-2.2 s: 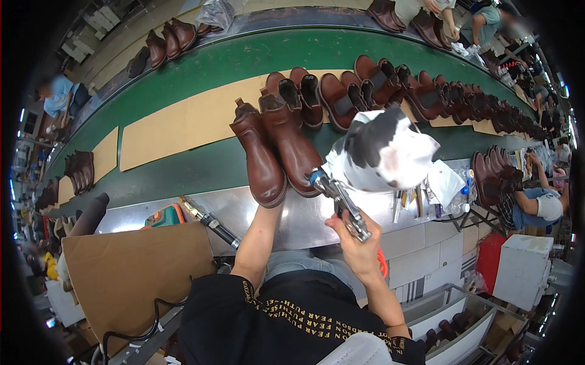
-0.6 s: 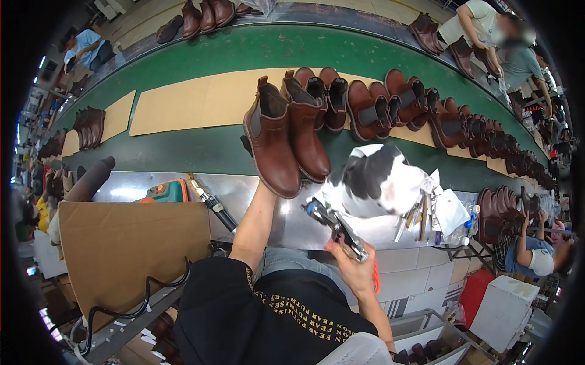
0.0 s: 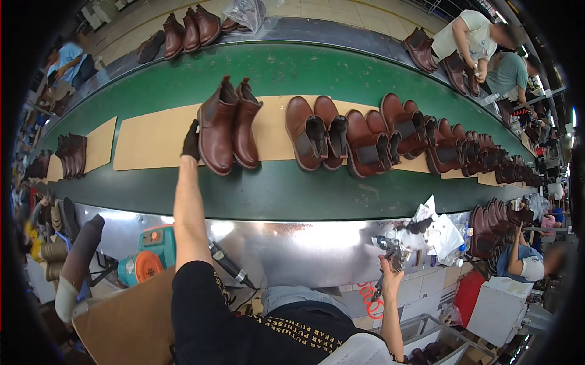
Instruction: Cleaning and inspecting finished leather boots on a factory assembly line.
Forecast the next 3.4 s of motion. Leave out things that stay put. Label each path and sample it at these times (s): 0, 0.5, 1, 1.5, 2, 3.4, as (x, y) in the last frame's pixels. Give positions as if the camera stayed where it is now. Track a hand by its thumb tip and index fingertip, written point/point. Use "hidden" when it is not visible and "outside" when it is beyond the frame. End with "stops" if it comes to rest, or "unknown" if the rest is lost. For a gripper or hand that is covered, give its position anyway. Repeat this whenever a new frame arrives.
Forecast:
pair of brown leather boots: (229, 130) (210, 138) stops
pair of brown leather boots: (316, 133) (316, 133) (314, 171) (304, 231) (327, 229) (314, 242)
left hand: (200, 123)/(211, 122) (335, 164)/(342, 140) (323, 200)/(318, 196) (248, 232)/(264, 232) (274, 214)/(301, 222) (285, 206)/(298, 203)
right hand: (383, 261)/(384, 257) (384, 255)/(386, 251) (395, 270)/(407, 262) (350, 229)/(340, 229) (376, 237)/(354, 228) (325, 240)/(361, 218)

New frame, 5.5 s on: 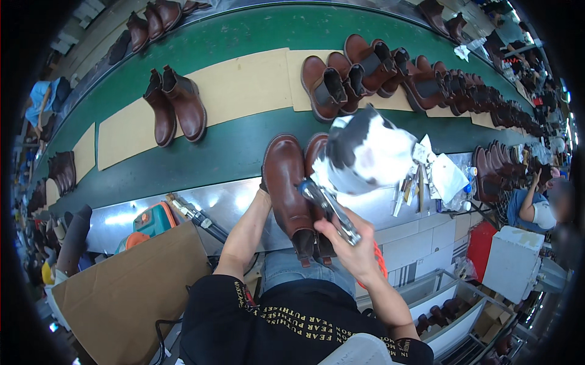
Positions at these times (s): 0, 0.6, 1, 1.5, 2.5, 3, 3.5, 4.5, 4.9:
spray gun with cloth-wrapped cup: (331, 199) (388, 195) (380, 182) (387, 196) (386, 179) (380, 181) (377, 175) (415, 249) (411, 240)
pair of brown leather boots: (298, 190) (304, 192) (304, 193) (302, 190) (318, 201) (312, 197) (321, 193) (332, 184) (327, 174)
left hand: (288, 161)/(297, 155) (288, 161)/(296, 155) (288, 160)/(296, 154) (285, 161)/(293, 155) (294, 170)/(300, 164) (277, 205)/(276, 199) (294, 212)/(308, 191) (330, 225)/(320, 178) (346, 208)/(317, 177)
right hand: (323, 225)/(331, 203) (369, 216)/(377, 227) (363, 208)/(370, 209) (370, 215)/(375, 227) (372, 189)/(378, 201) (348, 208)/(351, 201) (367, 190)/(373, 188) (400, 267)/(404, 259) (392, 261)/(397, 258)

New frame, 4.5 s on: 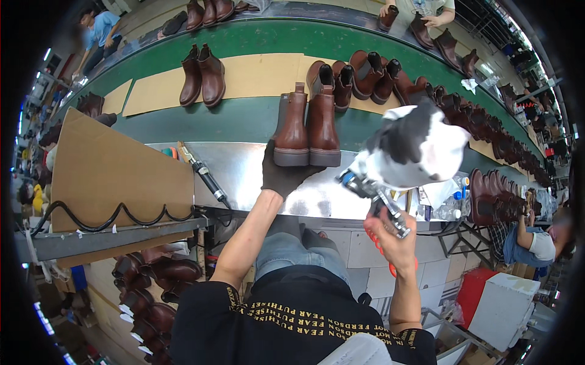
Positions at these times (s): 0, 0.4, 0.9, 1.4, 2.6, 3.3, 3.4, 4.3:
spray gun with cloth-wrapped cup: (377, 190) (373, 182) (353, 192) (370, 170) (362, 180) (310, 144) (329, 146) (337, 140)
pair of brown leather boots: (307, 130) (307, 129) (304, 129) (295, 149) (287, 148) (286, 137) (287, 138) (274, 137)
left hand: (297, 154)/(301, 133) (318, 157)/(300, 135) (301, 153)/(295, 135) (288, 170)/(284, 146) (292, 154)/(296, 142) (285, 123)/(288, 116) (281, 126)/(283, 118) (273, 136)/(275, 128)
right hand: (364, 219)/(370, 213) (356, 214)/(363, 213) (348, 221)/(353, 195) (357, 184)/(360, 183) (356, 202)/(364, 199) (305, 171)/(312, 152) (315, 171)/(322, 154) (324, 161)/(333, 163)

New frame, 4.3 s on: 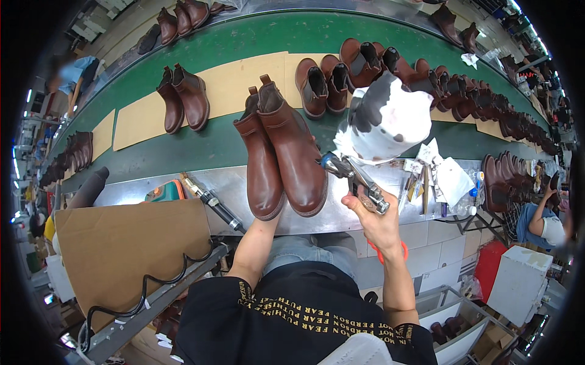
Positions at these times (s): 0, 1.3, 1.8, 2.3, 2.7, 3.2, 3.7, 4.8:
spray gun with cloth-wrapped cup: (356, 173) (306, 164) (293, 177) (305, 173) (353, 167) (386, 192) (383, 182) (383, 182)
pair of brown leather boots: (282, 155) (278, 136) (271, 114) (264, 112) (243, 90) (230, 84) stops
pair of brown leather boots: (322, 85) (322, 85) (322, 85) (322, 85) (322, 85) (318, 81) (316, 188) (303, 187)
left hand: (281, 160)/(282, 149) (273, 150)/(273, 142) (260, 127)/(259, 121) (253, 131)/(252, 126) (213, 95)/(216, 91) (326, 103)/(332, 87) (314, 233)/(320, 228) (284, 173)/(286, 173)
right hand: (345, 200)/(354, 199) (301, 191)/(306, 165) (287, 204)/(289, 177) (290, 194)/(295, 177) (336, 182)/(340, 179) (373, 201)/(377, 197) (351, 182)/(347, 169) (351, 179)/(337, 181)

